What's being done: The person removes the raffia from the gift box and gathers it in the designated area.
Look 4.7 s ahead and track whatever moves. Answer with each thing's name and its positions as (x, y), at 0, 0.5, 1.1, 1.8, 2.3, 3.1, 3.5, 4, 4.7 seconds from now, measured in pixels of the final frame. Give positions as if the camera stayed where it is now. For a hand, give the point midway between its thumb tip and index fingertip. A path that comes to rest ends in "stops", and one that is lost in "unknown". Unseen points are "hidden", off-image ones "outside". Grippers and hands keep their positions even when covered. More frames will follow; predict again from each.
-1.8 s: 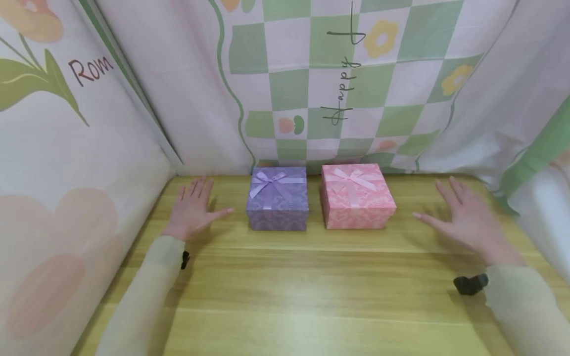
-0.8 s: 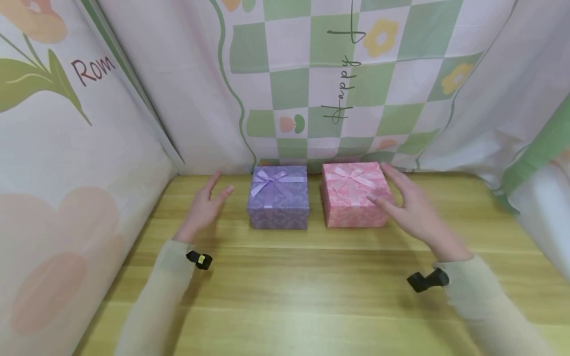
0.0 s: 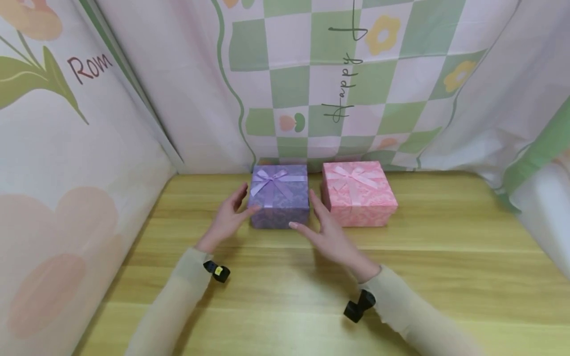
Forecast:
purple gift box lid with bow: (279, 186) (279, 186) (279, 184) (277, 180) (270, 174) (260, 162) (253, 163) (247, 174) (208, 179)
left hand: (265, 194) (272, 194) (271, 193) (271, 187) (258, 179) (248, 171) (238, 169) (224, 170) (187, 187)
right hand: (314, 204) (312, 199) (313, 196) (313, 190) (309, 183) (298, 178) (298, 173) (287, 178) (243, 202)

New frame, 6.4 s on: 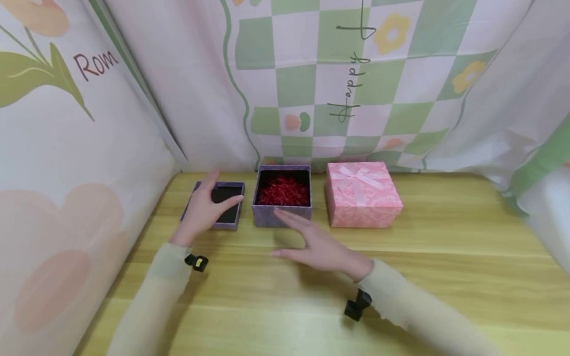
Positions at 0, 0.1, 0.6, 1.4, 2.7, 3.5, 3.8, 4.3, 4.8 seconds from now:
red raffia bunch: (283, 192) (283, 192) (283, 192) (283, 192) (273, 197) (280, 184) (284, 174) (279, 181) (272, 215)
left hand: (241, 182) (253, 183) (282, 185) (282, 188) (282, 188) (283, 186) (284, 187) (289, 189) unknown
right hand: (286, 230) (298, 228) (319, 210) (286, 179) (286, 201) (289, 174) (288, 161) (282, 171) (273, 207)

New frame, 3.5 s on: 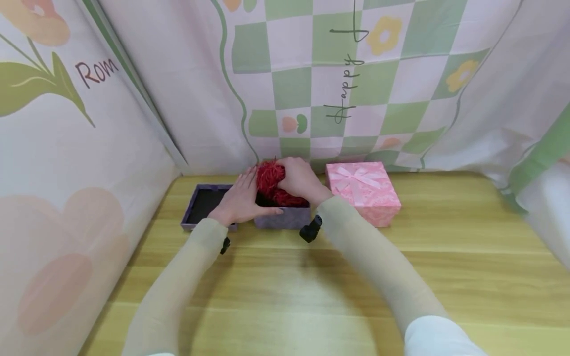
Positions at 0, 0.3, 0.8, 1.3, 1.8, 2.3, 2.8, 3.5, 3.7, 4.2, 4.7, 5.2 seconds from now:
red raffia bunch: (277, 184) (279, 174) (273, 180) (267, 214) (265, 245) (266, 261) (266, 266) stops
right hand: (287, 175) (286, 163) (280, 172) (271, 207) (269, 240) (273, 253) (268, 253) (267, 246) (271, 240) (301, 206) (358, 175) (390, 179)

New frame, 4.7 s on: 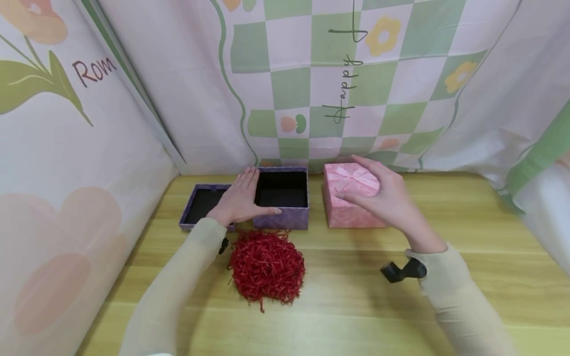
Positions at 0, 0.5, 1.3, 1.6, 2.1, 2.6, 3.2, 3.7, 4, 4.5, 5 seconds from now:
pink gift box lid with bow: (356, 181) (356, 181) (356, 181) (356, 181) (361, 186) (363, 185) (364, 185) (365, 183) (366, 182) (366, 182) (369, 178)
right hand: (357, 175) (388, 180) (399, 193) (398, 193) (395, 195) (392, 195) (393, 195) (396, 193) (396, 192) (397, 192) (406, 181)

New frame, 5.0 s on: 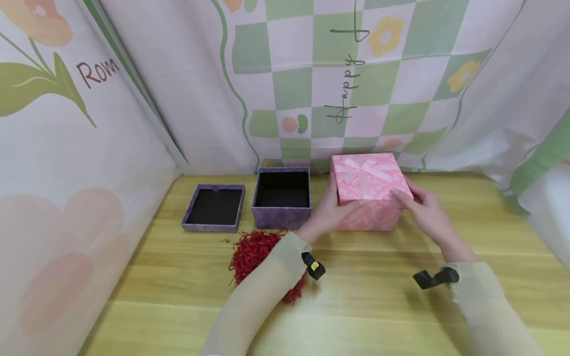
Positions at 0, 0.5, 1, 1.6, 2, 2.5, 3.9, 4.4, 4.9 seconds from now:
pink gift box lid with bow: (371, 178) (378, 168) (381, 166) (382, 166) (393, 160) (391, 167) (457, 185) (438, 214) (432, 208)
left hand: (360, 180) (365, 173) (364, 175) (365, 173) (372, 171) (367, 166) (448, 207) (442, 227) (441, 232)
right hand: (409, 182) (423, 171) (422, 179) (425, 178) (435, 171) (445, 172) (509, 190) (488, 214) (483, 207)

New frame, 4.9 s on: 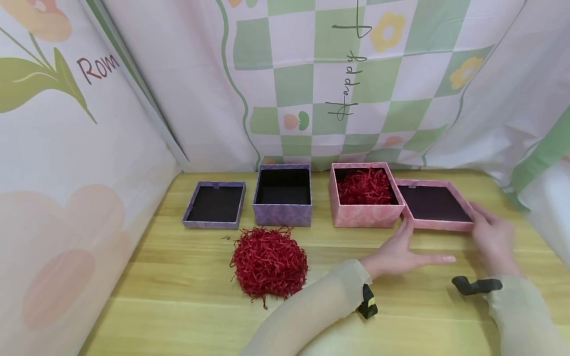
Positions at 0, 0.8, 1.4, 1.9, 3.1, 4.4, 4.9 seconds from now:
red raffia bunch: (364, 187) (364, 187) (364, 187) (364, 187) (351, 189) (352, 189) (362, 182)
left hand: (441, 229) (426, 196) (366, 178) (361, 184) stops
right hand: (483, 203) (488, 191) (446, 177) (401, 171) (361, 193) (363, 194) (373, 172)

